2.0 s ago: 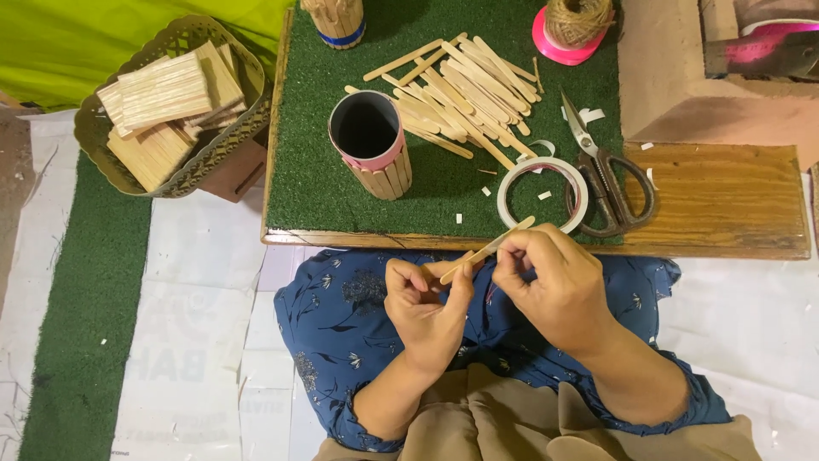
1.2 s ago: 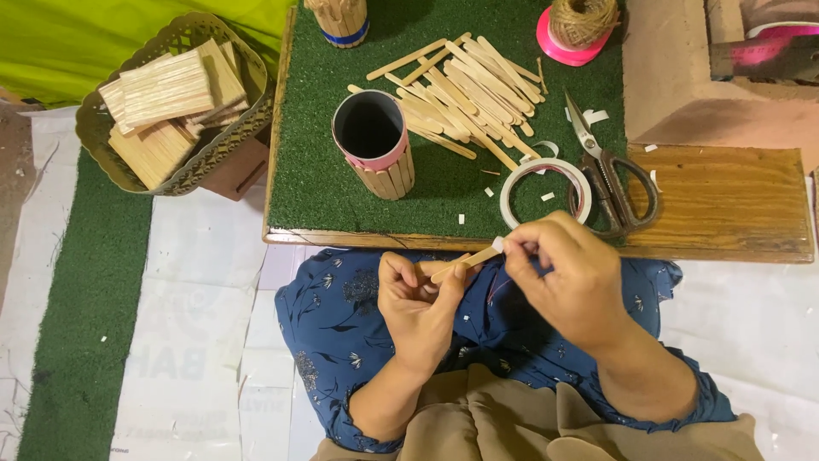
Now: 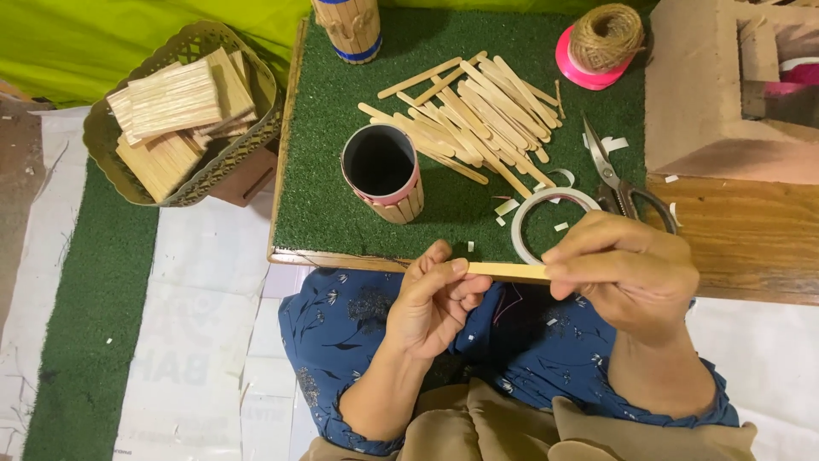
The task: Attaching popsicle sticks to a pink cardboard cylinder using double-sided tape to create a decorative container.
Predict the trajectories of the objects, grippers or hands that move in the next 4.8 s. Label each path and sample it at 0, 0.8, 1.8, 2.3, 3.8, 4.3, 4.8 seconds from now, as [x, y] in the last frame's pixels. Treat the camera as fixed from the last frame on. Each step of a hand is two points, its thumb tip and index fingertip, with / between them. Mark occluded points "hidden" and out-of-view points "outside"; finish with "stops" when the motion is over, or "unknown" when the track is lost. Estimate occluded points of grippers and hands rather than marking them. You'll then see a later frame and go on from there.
pink cardboard cylinder partly covered with sticks: [385, 175] [386, 175] [454, 200] [468, 215] [485, 237] stops
wooden popsicle stick: [512, 270] [498, 232] [544, 197] [543, 256] [504, 261] [503, 257] [500, 256]
left hand: [459, 266]/[442, 261] [432, 229]/[356, 159] [470, 233]/[456, 184] [468, 236]/[476, 215] [484, 253]/[498, 205] [486, 256]/[506, 198] [489, 258]/[505, 205]
right hand: [554, 269]/[554, 273] [552, 210]/[554, 199] [569, 243]/[568, 221] [610, 241]/[595, 223] [513, 200]/[509, 194] stops

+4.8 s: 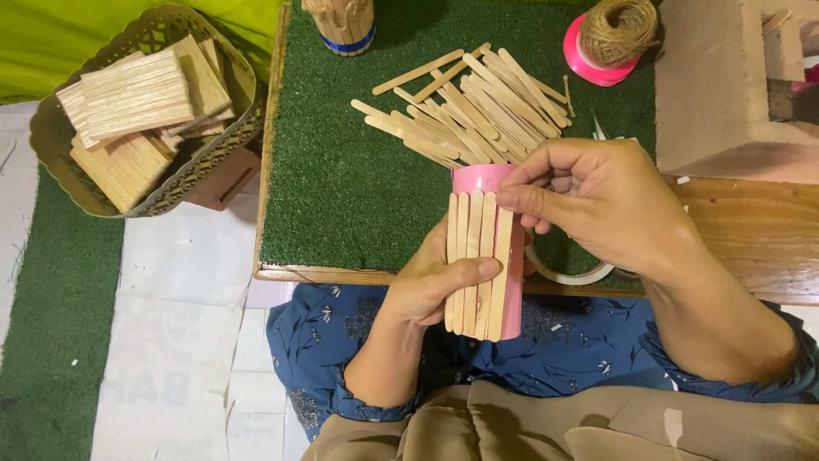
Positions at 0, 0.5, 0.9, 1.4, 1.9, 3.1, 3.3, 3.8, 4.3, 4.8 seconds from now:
right hand: [509, 203]/[507, 197] [506, 202]/[505, 196] [507, 202]/[506, 195] [504, 201]/[503, 195] [505, 203]/[506, 196] [502, 204]/[497, 194] [500, 205]/[498, 196] [497, 200]/[492, 192] [517, 213]/[511, 183] [505, 229]/[501, 195]

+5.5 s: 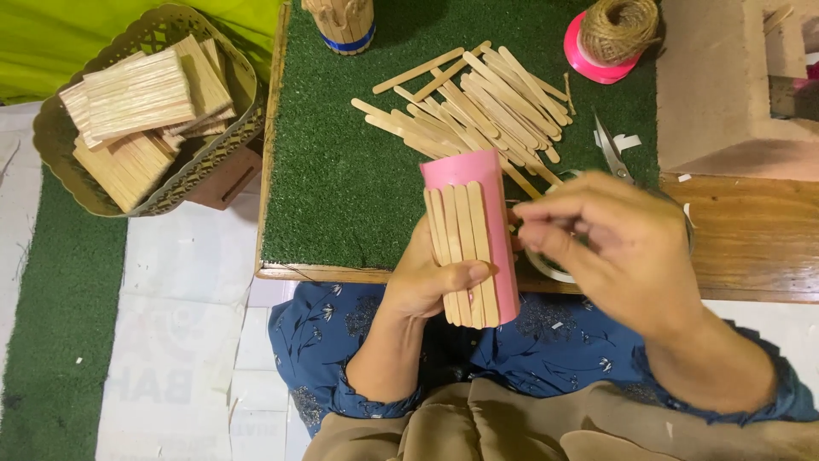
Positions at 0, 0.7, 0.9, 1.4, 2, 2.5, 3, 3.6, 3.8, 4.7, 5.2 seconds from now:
pink cardboard cylinder partly covered with sticks: [470, 238] [454, 225] [450, 216] [441, 207] [435, 209] [432, 207] [430, 216] stops
wooden popsicle stick: [482, 254] [471, 245] [466, 231] [457, 219] [447, 213] [444, 211] [440, 223] [439, 218] stops
left hand: [476, 271]/[494, 211] [467, 254]/[462, 180] [456, 239]/[448, 190] [437, 218]/[415, 176] [399, 213]/[369, 177] [419, 244]/[367, 164] [420, 263]/[375, 183] [429, 243]/[420, 215] [429, 242]/[421, 216] [428, 239]/[420, 213] [426, 237]/[413, 210]
right hand: [530, 239]/[522, 212] [500, 292]/[513, 230] [488, 288]/[503, 221] [452, 269]/[487, 184] [469, 234]/[467, 165] [472, 255]/[457, 166] [472, 247]/[447, 175] [466, 242]/[458, 208] [468, 239]/[462, 212] [452, 264]/[433, 215] [448, 277]/[431, 216]

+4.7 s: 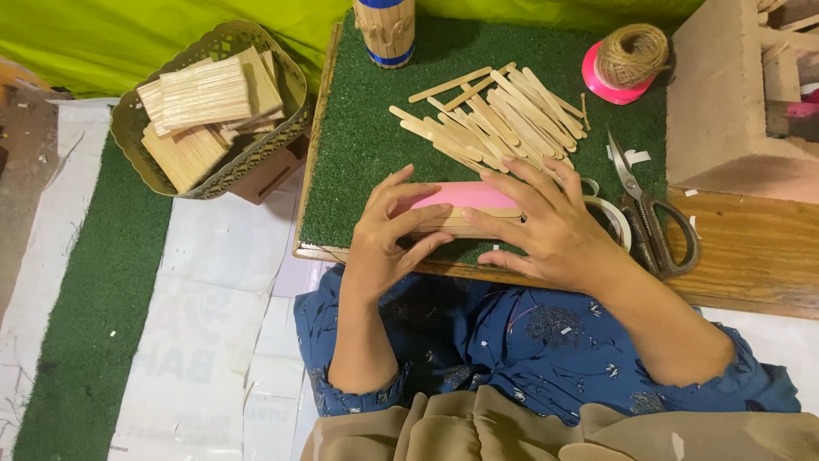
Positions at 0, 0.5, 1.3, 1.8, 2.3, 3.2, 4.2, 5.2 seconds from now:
pink cardboard cylinder partly covered with sticks: [457, 209] [455, 208] [453, 209] [451, 204] [448, 201] [449, 202] [428, 205] [418, 203]
wooden popsicle stick: [465, 213] [463, 212] [463, 216] [461, 211] [458, 206] [460, 206] [435, 224] hidden
left hand: [454, 235]/[449, 210] [452, 233]/[443, 206] [448, 215]/[391, 171] [456, 209]/[363, 168] [443, 208]/[368, 158] [409, 213]/[363, 158] [395, 228]/[365, 158] [397, 231]/[367, 156]
right hand: [475, 256]/[462, 210] [471, 266]/[459, 211] [483, 220]/[516, 158] [465, 213]/[508, 153] [484, 208]/[509, 146] [510, 208]/[500, 149] [487, 194]/[496, 158] [393, 227]/[402, 166]

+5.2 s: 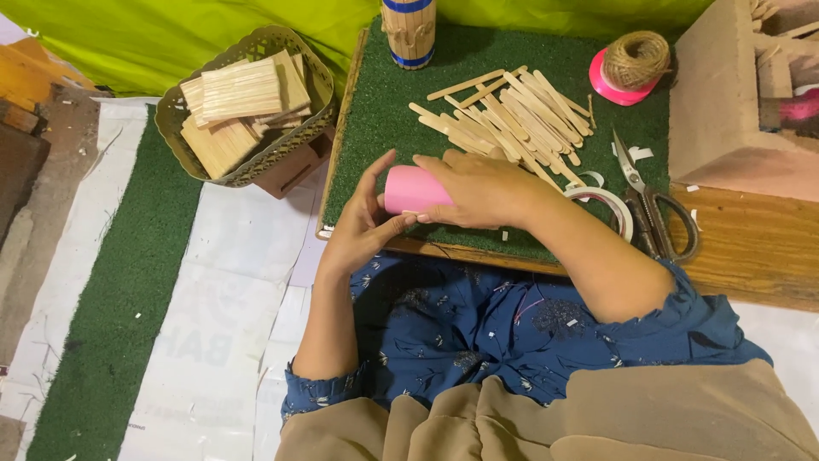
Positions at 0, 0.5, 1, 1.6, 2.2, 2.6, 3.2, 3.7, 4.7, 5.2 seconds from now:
pink cardboard cylinder partly covered with sticks: [438, 195] [440, 196] [436, 181] [434, 183] [434, 202] [434, 215] [434, 199] [435, 182] [444, 145] [462, 163]
wooden popsicle stick: hidden hidden [446, 207] hidden hidden hidden hidden hidden [464, 173] [475, 193]
left hand: [417, 220]/[393, 150] [416, 225]/[396, 159] [411, 204]/[389, 139] [399, 211]/[370, 149] [384, 202]/[386, 171] [389, 227]/[385, 196] [412, 246]/[381, 167] [418, 214]/[356, 144] [427, 189]/[371, 143] [439, 205]/[419, 160]
right hand: [414, 215]/[424, 161] [404, 212]/[417, 155] [405, 188]/[413, 146] [403, 190]/[414, 148] [396, 220]/[400, 162] [401, 232]/[400, 190] [392, 223]/[404, 157] [394, 174]/[414, 148] [444, 193]/[435, 111] [456, 214]/[456, 134]

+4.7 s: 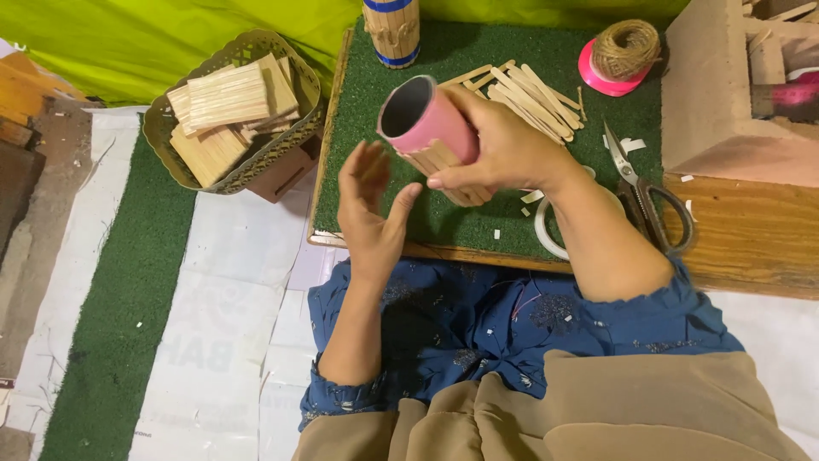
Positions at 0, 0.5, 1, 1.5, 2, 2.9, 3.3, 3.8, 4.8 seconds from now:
pink cardboard cylinder partly covered with sticks: [435, 138] [454, 156] [455, 158] [452, 157] [454, 154] [456, 154] [455, 153] [454, 158] [436, 165]
wooden popsicle stick: [457, 166] [469, 187] [470, 190] [469, 187] hidden hidden hidden [470, 187] hidden
left hand: [421, 184]/[361, 140] [433, 200]/[411, 155] [444, 211]/[427, 153] [455, 210]/[424, 145] [506, 183]/[427, 124] [414, 180]/[438, 130] [414, 181]/[438, 135] [491, 202]/[423, 126] [483, 198]/[455, 181]
right hand: [437, 187]/[424, 104] [451, 208]/[447, 127] [456, 223]/[456, 146] [457, 216]/[462, 144] [462, 202]/[458, 127] [480, 148]/[468, 128] [489, 136]/[463, 130] [534, 165]/[487, 138] [494, 319]/[486, 315]

